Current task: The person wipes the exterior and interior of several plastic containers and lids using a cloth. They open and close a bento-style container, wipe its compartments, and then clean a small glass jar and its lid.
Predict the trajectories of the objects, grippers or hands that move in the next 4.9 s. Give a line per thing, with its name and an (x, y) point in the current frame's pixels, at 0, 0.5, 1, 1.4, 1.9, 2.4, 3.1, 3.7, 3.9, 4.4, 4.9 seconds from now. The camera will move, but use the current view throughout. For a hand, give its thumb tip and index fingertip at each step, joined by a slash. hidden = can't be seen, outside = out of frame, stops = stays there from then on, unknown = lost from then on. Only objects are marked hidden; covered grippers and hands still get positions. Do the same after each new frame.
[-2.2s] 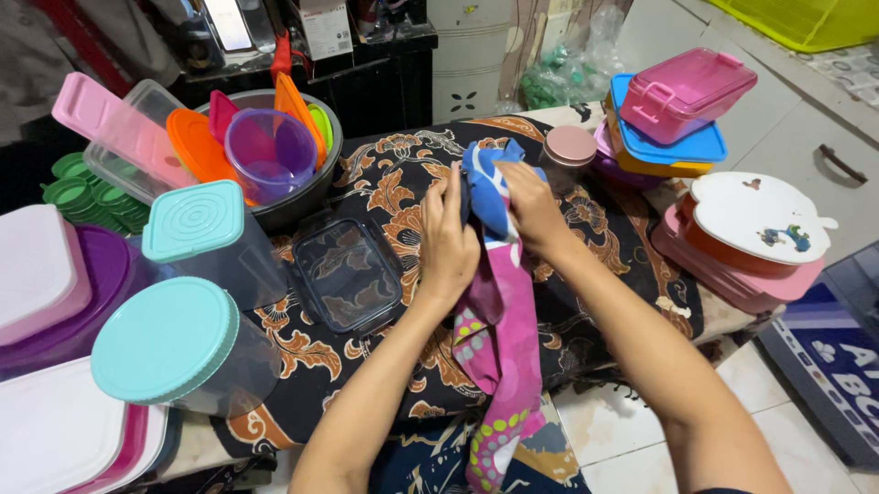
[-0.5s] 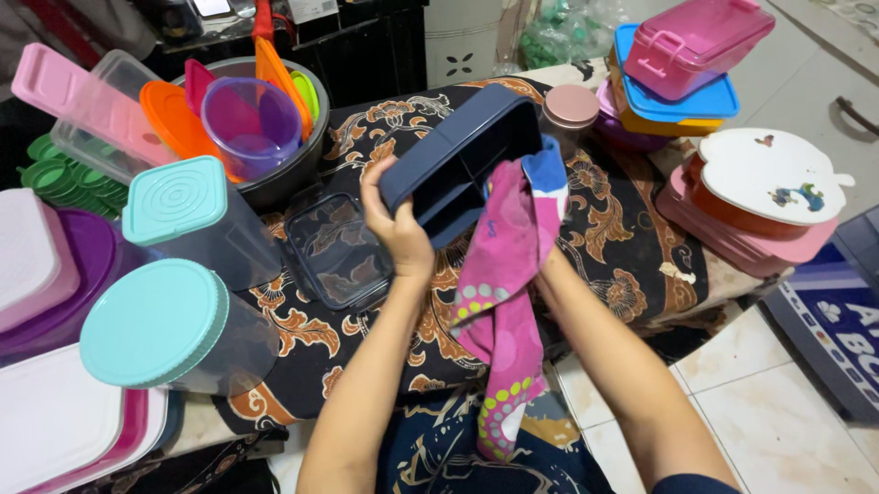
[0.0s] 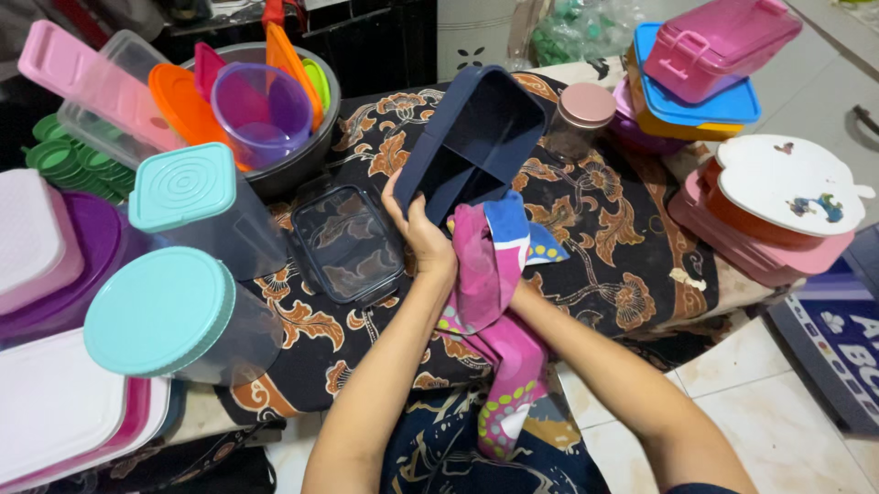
navy divided bento box: (471, 147) (433, 164) (415, 176) (392, 165) (359, 181) (359, 181) (359, 181) (446, 184) (446, 180) (446, 182) (455, 191)
smoky translucent bento lid: (346, 244) (346, 244) (346, 244) (346, 244) (346, 244) (365, 233) (392, 195) (474, 177) (470, 177) (467, 183) (465, 189)
pink and blue patterned cloth: (497, 302) (544, 277) (538, 276) (522, 266) stops
left hand: (418, 193)/(402, 171) (397, 177)/(396, 169) (418, 184)/(405, 175) (418, 186)/(404, 173) (349, 172)/(351, 159) (319, 170)/(330, 158) (276, 203)/(275, 162) (414, 181)/(402, 161) (415, 183)/(403, 163) (412, 187)/(403, 173) (420, 186)/(405, 161)
right hand: (459, 258)/(455, 237) (566, 186)/(560, 160) (592, 209)/(605, 187) (471, 226)/(463, 198) (428, 232)/(422, 217) (390, 279)/(375, 270) (442, 134)/(434, 128) (495, 99)/(491, 109) (494, 106)/(493, 113) (484, 114)/(485, 109) (478, 168)/(504, 133)

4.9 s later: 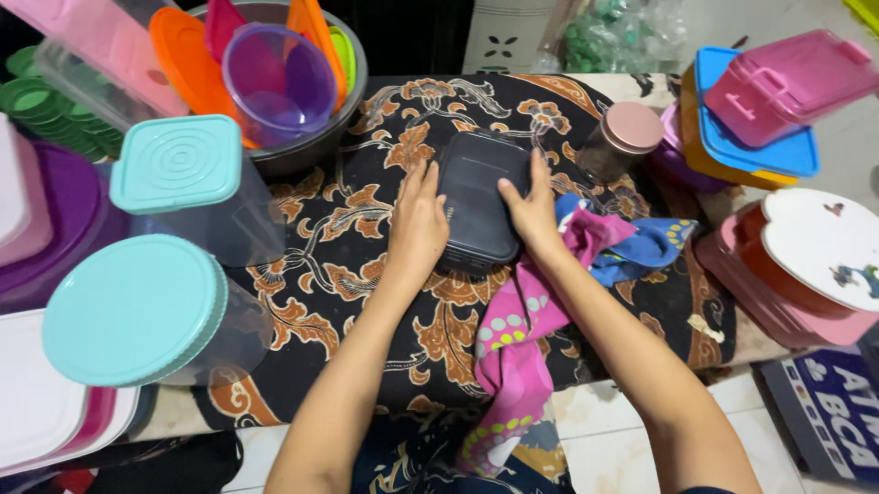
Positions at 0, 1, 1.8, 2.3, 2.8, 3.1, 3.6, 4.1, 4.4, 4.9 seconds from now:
navy divided bento box: (482, 209) (481, 196) (481, 197) (480, 194) (479, 195) (490, 177) (519, 175) (509, 184) (515, 191) (510, 203)
smoky translucent bento lid: (482, 196) (482, 190) (483, 191) (482, 190) (479, 189) (490, 176) (517, 199) (504, 211) (510, 225) (507, 238)
left hand: (443, 196)/(430, 165) (452, 163)/(440, 152) (444, 152)/(430, 134) (473, 176)/(437, 132) (462, 164)/(433, 148) (448, 143)/(447, 120) (500, 190)/(468, 117) (480, 200)/(449, 138) (443, 195)/(464, 160) (433, 181)/(469, 177)
right hand: (504, 180)/(538, 147) (520, 180)/(536, 156) (525, 175)/(541, 150) (525, 175)/(531, 156) (531, 170)/(530, 156) (546, 170)/(558, 130) (594, 170)/(553, 149) (598, 168)/(541, 151) (594, 167)/(546, 153) (575, 157)/(527, 188)

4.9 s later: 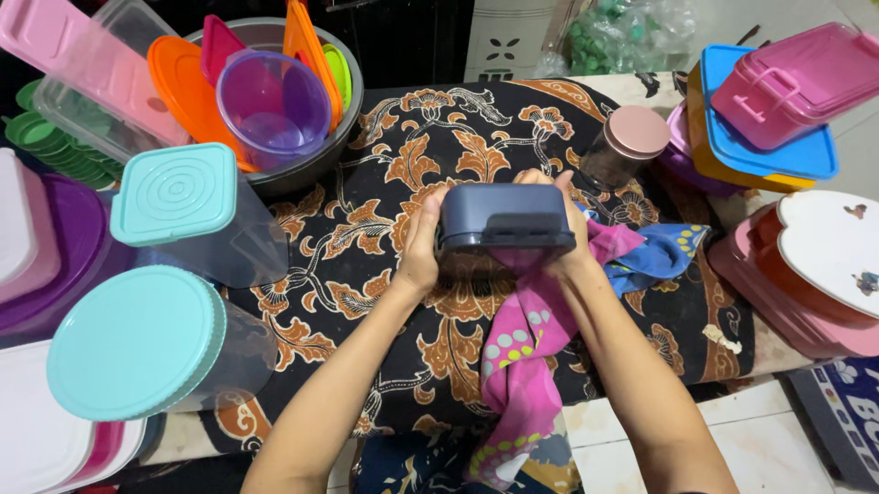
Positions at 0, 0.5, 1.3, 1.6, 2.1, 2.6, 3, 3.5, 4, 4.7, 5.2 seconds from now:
navy divided bento box: (504, 220) (501, 215) (475, 205) (486, 192) (475, 213) (483, 172) (521, 83) (553, 83) (559, 102) stops
smoky translucent bento lid: (504, 254) (499, 249) (475, 234) (489, 205) (474, 208) (481, 161) (521, 71) (553, 70) (562, 89) stops
small clear jar: (619, 155) (619, 155) (619, 155) (619, 155) (619, 155) (619, 155) (619, 155) (619, 155) (606, 140) (456, 215) (433, 231)
rose-gold jar lid with white inside: (637, 132) (637, 132) (637, 132) (637, 132) (637, 132) (637, 132) (637, 132) (637, 132) (624, 113) (459, 187) (441, 198)
left hand: (425, 200)/(465, 192) (424, 196)/(453, 188) (412, 175)/(453, 171) (406, 168)/(450, 162) (372, 188)/(414, 178) (398, 159)/(398, 148) (487, 93)/(471, 76) (522, 77)/(486, 81) (501, 97)/(463, 87) (482, 250)/(428, 167) (385, 230)/(428, 206)
right hand: (572, 169)/(524, 201) (555, 141)/(524, 186) (471, 211)/(471, 159) (530, 146)/(533, 115) (556, 164)/(535, 174) (556, 136)/(544, 130) (576, 55)/(580, 56) (595, 56)/(623, 58) (590, 129)/(623, 81) (446, 198)/(467, 153) (451, 190)/(434, 165)

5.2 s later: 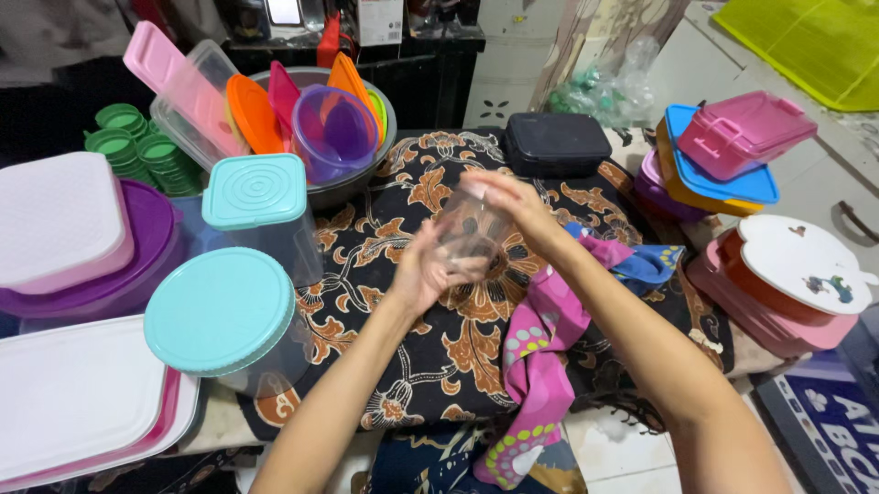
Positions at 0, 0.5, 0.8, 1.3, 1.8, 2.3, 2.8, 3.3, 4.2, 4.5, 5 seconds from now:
pink and blue patterned cloth: (549, 313) (549, 313) (549, 313) (549, 313) (552, 323) (553, 313) (542, 323) (527, 356) (526, 362) (529, 359) (529, 366)
small clear jar: (468, 232) (445, 225) (443, 257) (450, 270) (456, 264) (461, 241) (458, 240) (451, 259) (456, 266) (457, 255) (453, 268)
rose-gold jar lid with white inside: (486, 193) (481, 210) (480, 229) (502, 237) stops
left hand: (432, 227)/(458, 218) (438, 230)/(413, 194) (419, 227)/(458, 249) (418, 231)/(459, 238) (418, 232)/(459, 233) (421, 220)/(453, 218) (423, 226)/(438, 209) (425, 226)/(459, 221) (441, 229)/(456, 220) (436, 224)/(450, 205) (435, 223)/(455, 220)
right hand: (485, 197)/(468, 180) (477, 201)/(471, 184) (494, 270)/(469, 201) (534, 213)/(517, 204) (672, 265)/(656, 240) (648, 226)/(648, 218) (596, 215)/(587, 225) (473, 343)/(468, 309) (451, 306)/(427, 279) (449, 274)/(439, 258) (440, 305)/(432, 281)

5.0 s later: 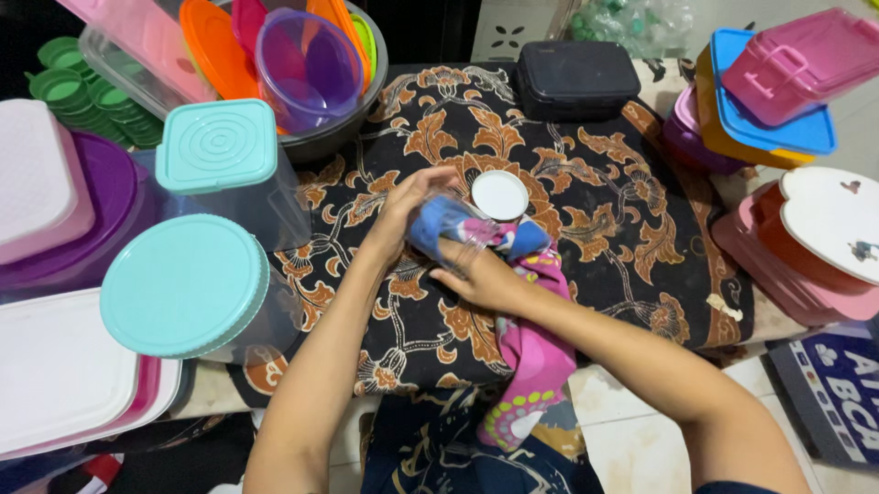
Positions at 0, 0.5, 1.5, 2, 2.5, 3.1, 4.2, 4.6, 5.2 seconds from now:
pink and blue patterned cloth: (530, 327) (532, 328) (527, 324) (529, 320) (533, 318) (536, 321) (535, 310) (529, 313) (531, 300)
small clear jar: (449, 231) (456, 229) (450, 221) (445, 218) (452, 217) (456, 219) (450, 222) (446, 205) (452, 193)
left hand: (429, 177)/(453, 172) (442, 186)/(456, 173) (436, 184)/(457, 165) (423, 182)/(451, 159) (419, 184)/(453, 156) (429, 188)/(454, 162) (435, 187)/(447, 166) (413, 175)/(430, 150) (442, 189)/(431, 136)
right hand: (436, 267)/(427, 240) (437, 267)/(420, 245) (440, 254)/(433, 216) (437, 260)/(429, 218) (437, 266)/(420, 226) (451, 268)/(435, 215) (446, 280)/(426, 226) (460, 241)/(457, 215) (485, 208)/(482, 206)

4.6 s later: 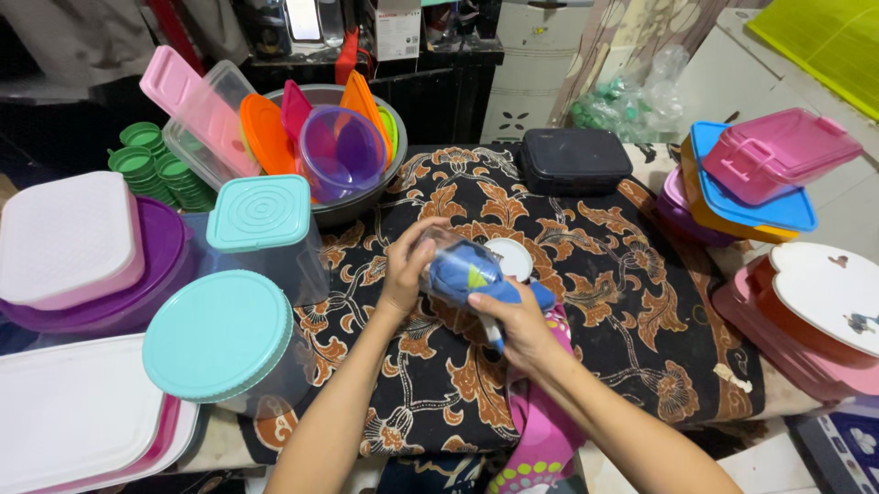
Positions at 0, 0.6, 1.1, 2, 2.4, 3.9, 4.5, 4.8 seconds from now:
pink and blue patterned cloth: (536, 373) (538, 361) (541, 358) (542, 367) (531, 368) (541, 325) (539, 341) (525, 358)
small clear jar: (457, 269) (463, 258) (456, 262) (464, 279) (464, 268) (466, 245) (461, 255) (467, 278)
left hand: (430, 242)/(444, 221) (455, 254)/(446, 209) (434, 225)/(455, 226) (450, 243)/(463, 230) (429, 240)/(448, 219) (472, 270)/(439, 231) (439, 248)/(448, 221) (428, 246)/(463, 244)
right hand: (470, 302)/(467, 278) (493, 273)/(490, 271) (476, 292)/(478, 278) (452, 331)/(439, 287) (512, 280)/(495, 270) (486, 267)/(487, 240) (467, 287)/(484, 253) (514, 251)/(495, 235)

